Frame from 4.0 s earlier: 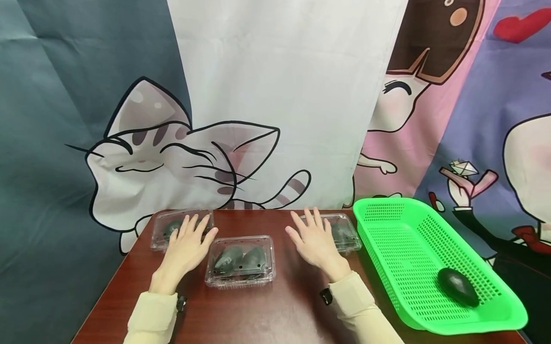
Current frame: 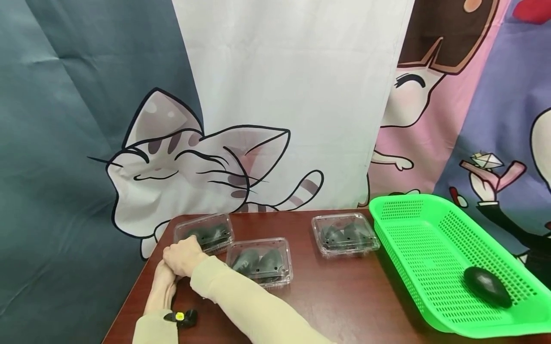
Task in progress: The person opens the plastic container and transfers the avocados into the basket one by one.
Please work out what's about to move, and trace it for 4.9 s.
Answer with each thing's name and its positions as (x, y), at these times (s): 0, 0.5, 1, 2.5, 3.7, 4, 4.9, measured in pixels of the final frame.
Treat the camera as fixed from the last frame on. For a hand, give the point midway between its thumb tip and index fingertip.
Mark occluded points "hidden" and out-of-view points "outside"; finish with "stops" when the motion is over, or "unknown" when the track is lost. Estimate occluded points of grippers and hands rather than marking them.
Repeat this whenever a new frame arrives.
dark green avocado: (197, 236) (197, 236) (197, 236) (197, 236) (197, 236) (187, 246) (186, 250)
right hand: (169, 265) (172, 256) (178, 259) (192, 204) (183, 233) (185, 247) (183, 246)

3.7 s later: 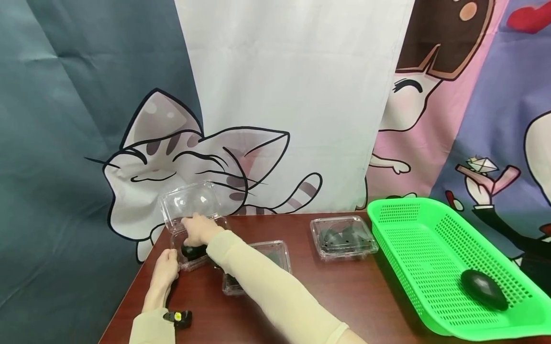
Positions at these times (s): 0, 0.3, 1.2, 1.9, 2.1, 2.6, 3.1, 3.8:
dark green avocado: (192, 249) (188, 248) (186, 252) (181, 233) (186, 226) (233, 205) (294, 193) (371, 196)
right hand: (180, 235) (182, 250) (180, 248) (175, 235) (180, 226) (227, 208) (289, 198) (366, 198)

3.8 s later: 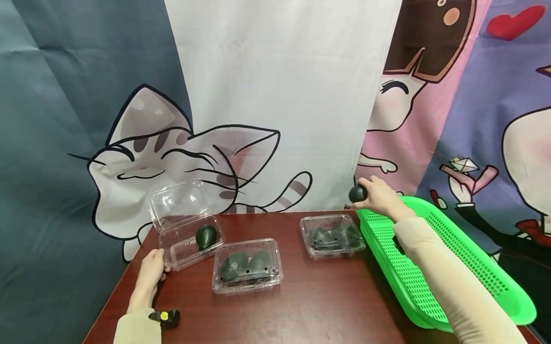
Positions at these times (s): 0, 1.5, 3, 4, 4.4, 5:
dark green avocado: (359, 194) (384, 225) stops
right hand: (355, 197) (380, 227) (367, 207) (240, 193) (208, 212) (195, 233)

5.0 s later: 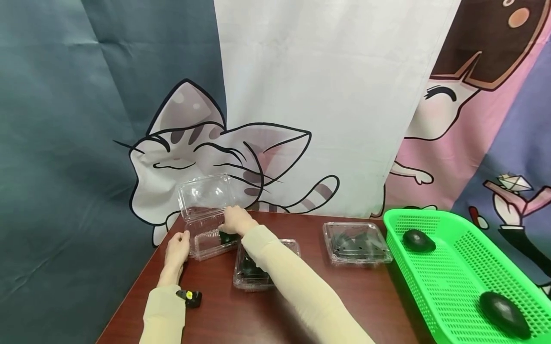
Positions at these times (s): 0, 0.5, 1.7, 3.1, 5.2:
dark green avocado: (227, 234) (212, 242) (207, 217) (381, 190) hidden
right hand: (221, 227) (207, 240) (207, 223) (381, 192) unknown

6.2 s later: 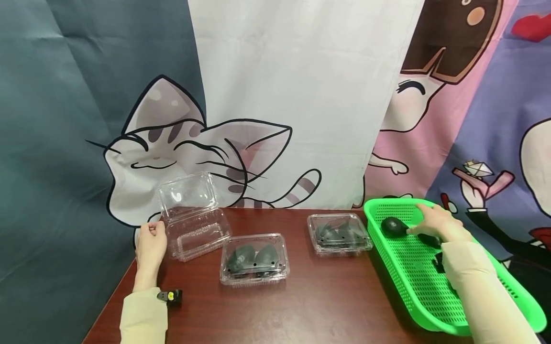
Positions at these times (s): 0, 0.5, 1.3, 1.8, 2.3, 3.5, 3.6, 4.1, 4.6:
clear plastic clamshell container: (255, 259) (255, 259) (255, 259) (258, 257) (259, 256) (271, 249) (273, 248) stops
left hand: (154, 223) (191, 225) (219, 245) (221, 251) (224, 254) (240, 261) stops
right hand: (414, 219) (349, 204) (232, 255) (217, 277) (221, 283) (241, 269) (243, 268) (247, 265) (246, 259)

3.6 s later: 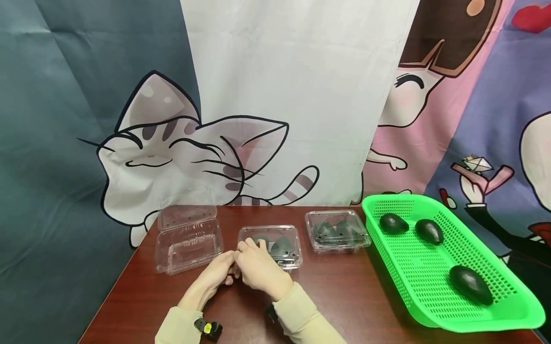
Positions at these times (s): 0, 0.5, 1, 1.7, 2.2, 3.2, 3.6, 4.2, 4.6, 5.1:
left hand: (238, 260) (240, 267) (239, 263) (238, 255) (238, 256) (239, 250) stops
right hand: (240, 267) (245, 263) (243, 257) (257, 262) (269, 245) (263, 191) (267, 190) (266, 199) (267, 206) (266, 212)

